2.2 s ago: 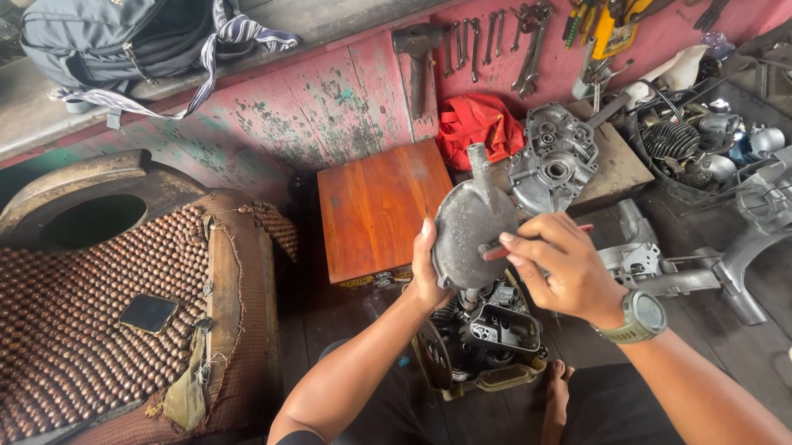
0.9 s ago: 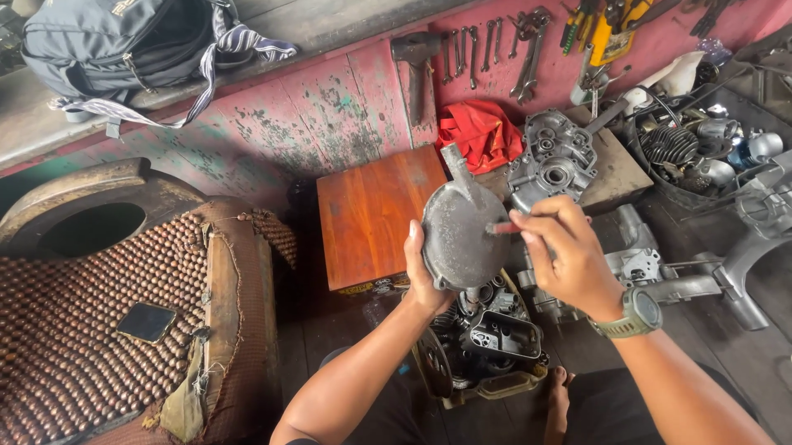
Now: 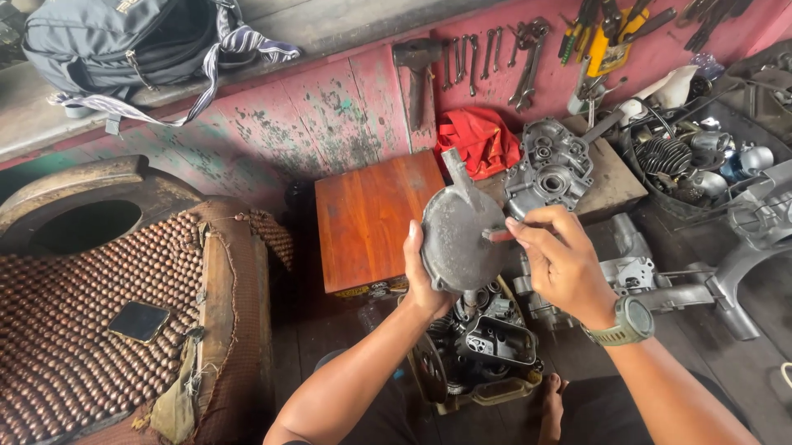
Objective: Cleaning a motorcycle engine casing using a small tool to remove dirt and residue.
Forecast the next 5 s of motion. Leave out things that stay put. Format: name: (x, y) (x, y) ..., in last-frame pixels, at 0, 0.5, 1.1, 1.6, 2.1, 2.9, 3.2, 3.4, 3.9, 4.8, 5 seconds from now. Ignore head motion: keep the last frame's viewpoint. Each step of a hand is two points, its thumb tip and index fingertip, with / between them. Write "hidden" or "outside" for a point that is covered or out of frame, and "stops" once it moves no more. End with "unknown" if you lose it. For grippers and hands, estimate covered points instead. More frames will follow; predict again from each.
round grey metal engine cover: (464, 236) (467, 239) (470, 242) (475, 245) (478, 246) (479, 251) stops
small red-handled scraping tool: (501, 235) (496, 245) (501, 243) (492, 261) (513, 234) (500, 250) (498, 248) (494, 250) (506, 233) stops
left hand: (403, 224)/(469, 202) (405, 225)/(478, 209) (413, 227)/(479, 209) (421, 231)/(495, 227) (423, 225)/(491, 227) (426, 225)/(492, 232) (430, 223)/(495, 227) (431, 228)/(492, 230) stops
right hand: (523, 233)/(510, 232) (516, 247)/(500, 245) (515, 245)/(506, 241) (509, 261)/(495, 251) (528, 232)/(518, 224) (522, 248)/(501, 237) (520, 246)/(495, 235) (518, 248)/(493, 235) (532, 234)/(504, 217) (521, 241)/(508, 225) (520, 244)/(507, 231)

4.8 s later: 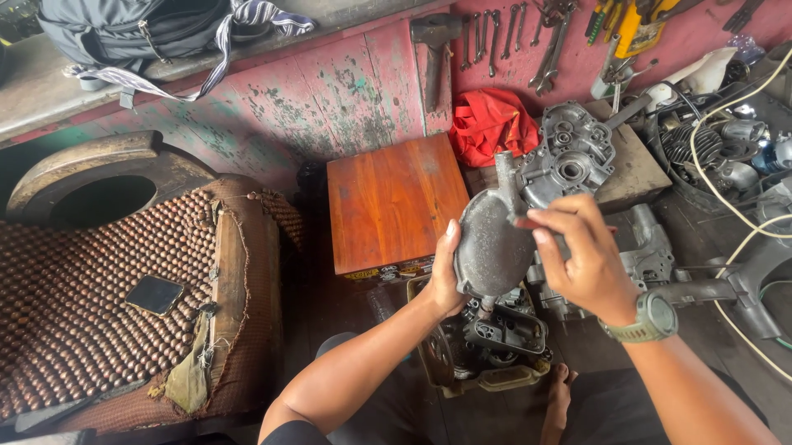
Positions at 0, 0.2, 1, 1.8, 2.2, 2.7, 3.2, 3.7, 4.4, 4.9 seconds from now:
small red-handled scraping tool: (526, 222) (523, 225) (516, 236) (524, 226) (510, 242) (516, 237) (520, 223) (517, 224) (510, 242) (519, 232)
left hand: (448, 214)/(510, 214) (450, 212)/(512, 214) (451, 215)/(515, 222) (451, 216)/(514, 218) (449, 219)/(510, 219) (453, 216)/(514, 218) (454, 217)/(511, 220) (460, 221)/(519, 228) (473, 229)/(515, 227) (471, 229)/(517, 228)
right hand: (540, 228)/(526, 211) (538, 231)/(526, 217) (532, 240)/(518, 223) (542, 230)/(525, 215) (531, 242)/(513, 228) (530, 233)/(514, 224) (538, 219)/(522, 211) (538, 220)/(520, 213) (519, 243)/(510, 230) (528, 233)/(522, 226)

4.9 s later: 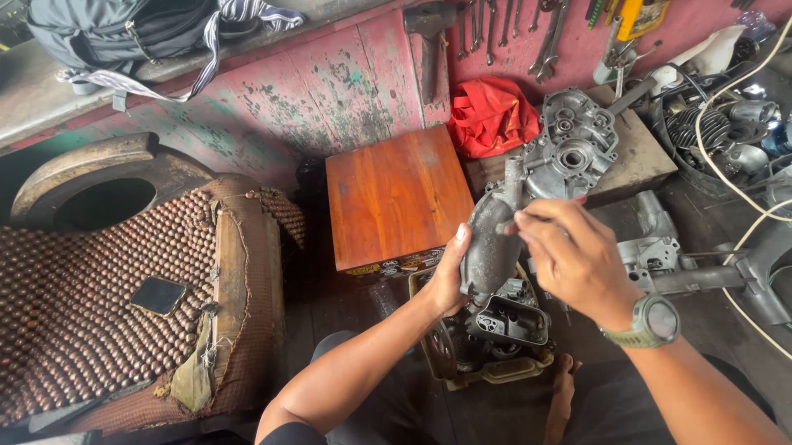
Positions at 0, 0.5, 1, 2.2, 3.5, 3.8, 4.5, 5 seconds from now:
small red-handled scraping tool: (514, 227) (515, 227) (504, 244) (518, 227) (503, 251) (500, 255) (510, 240) (500, 256)
left hand: (466, 225)/(514, 222) (464, 228)/(512, 226) (467, 230)/(506, 230) (474, 231)/(514, 229) (476, 229)/(505, 206) stops
right hand: (522, 228)/(517, 221) (528, 229)/(521, 229) (514, 243)/(507, 245) (529, 228)/(522, 225) (514, 247)/(506, 247) (516, 245)/(507, 246) (523, 238)/(516, 239) (512, 252)/(504, 250)

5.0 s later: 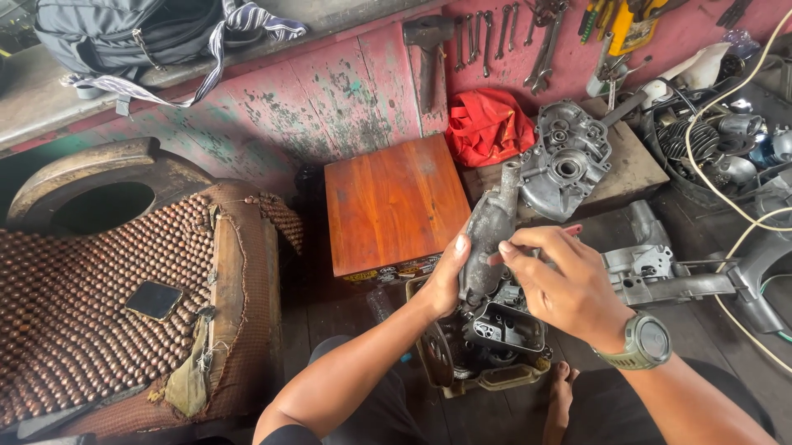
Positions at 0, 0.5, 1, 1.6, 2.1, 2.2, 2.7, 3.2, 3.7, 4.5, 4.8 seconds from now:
small red-handled scraping tool: (497, 258) (510, 240) (512, 236) (512, 233) (507, 244) (514, 235) (512, 238) (502, 253) (507, 247) (513, 234) (514, 231)
left hand: (472, 240)/(499, 212) (472, 241)/(498, 207) (472, 246)/(498, 213) (474, 245)/(503, 208) (470, 238)/(499, 206) (476, 242)/(503, 208) (477, 241)/(505, 207) (476, 242)/(501, 213) (465, 241)/(509, 233) (429, 218)/(496, 220) (427, 218)/(494, 219)
right hand: (509, 255)/(501, 253) (525, 241)/(515, 242) (527, 236)/(516, 236) (527, 232)/(518, 229) (524, 244)/(510, 242) (525, 237)/(520, 239) (528, 236)/(518, 238) (517, 250)/(504, 250) (520, 245)/(514, 242) (524, 236)/(520, 232) (526, 232)/(522, 229)

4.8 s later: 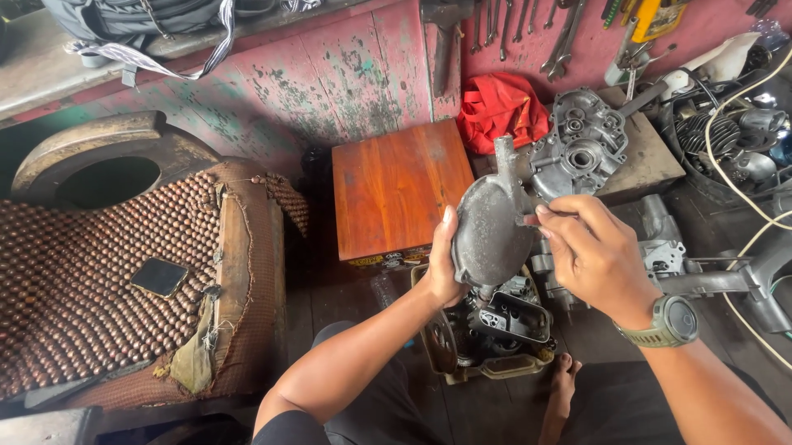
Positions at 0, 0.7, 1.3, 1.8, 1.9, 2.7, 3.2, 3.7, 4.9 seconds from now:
round grey metal engine cover: (494, 229) (489, 225) (486, 226) (488, 227) (485, 227) (485, 227) (482, 227) (480, 225) (473, 219)
small red-handled scraping tool: (532, 220) (521, 237) (520, 238) (538, 219) (520, 239) (535, 224) (531, 230) stops
left hand: (442, 203)/(512, 206) (440, 206)/(506, 206) (439, 206)/(500, 200) (436, 211)/(493, 193) (435, 207)/(497, 197) (434, 211)/(493, 195) (428, 210)/(488, 191) (423, 207)/(489, 189) (411, 204)/(488, 191)
right hand: (545, 221)/(540, 218) (533, 238)/(532, 236) (532, 238)/(529, 235) (547, 224)/(550, 222) (536, 237)/(532, 235) (547, 226)/(550, 228) (540, 234)/(546, 232) stops

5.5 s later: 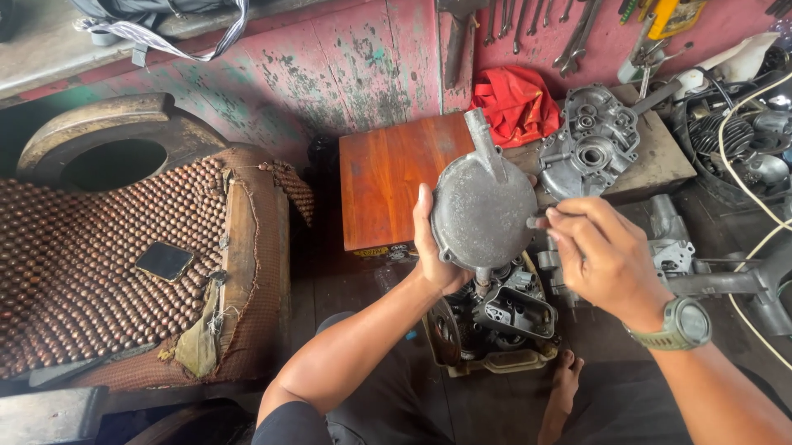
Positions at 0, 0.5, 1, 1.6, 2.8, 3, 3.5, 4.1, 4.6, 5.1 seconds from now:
small red-handled scraping tool: (542, 222) (533, 234) (529, 239) (527, 239) (527, 235) (519, 244) (518, 243) (514, 250) (525, 233) (539, 229)
left hand: (416, 190)/(492, 172) (415, 187)/(499, 174) (402, 179)/(479, 174) (405, 179)/(473, 178) (400, 179)/(464, 174) (400, 178)/(462, 171) (400, 180)/(462, 171) (400, 179)/(462, 173) (406, 177)/(468, 168) (420, 184)/(477, 168)
right hand: (555, 227)/(558, 225) (541, 240)/(550, 237) (532, 243)/(536, 240) (530, 247)/(537, 243) (535, 244)/(535, 240) (529, 251)/(526, 247) (528, 253)/(528, 250) (520, 257)/(521, 254) (533, 243)/(533, 243) (547, 233)/(544, 230)

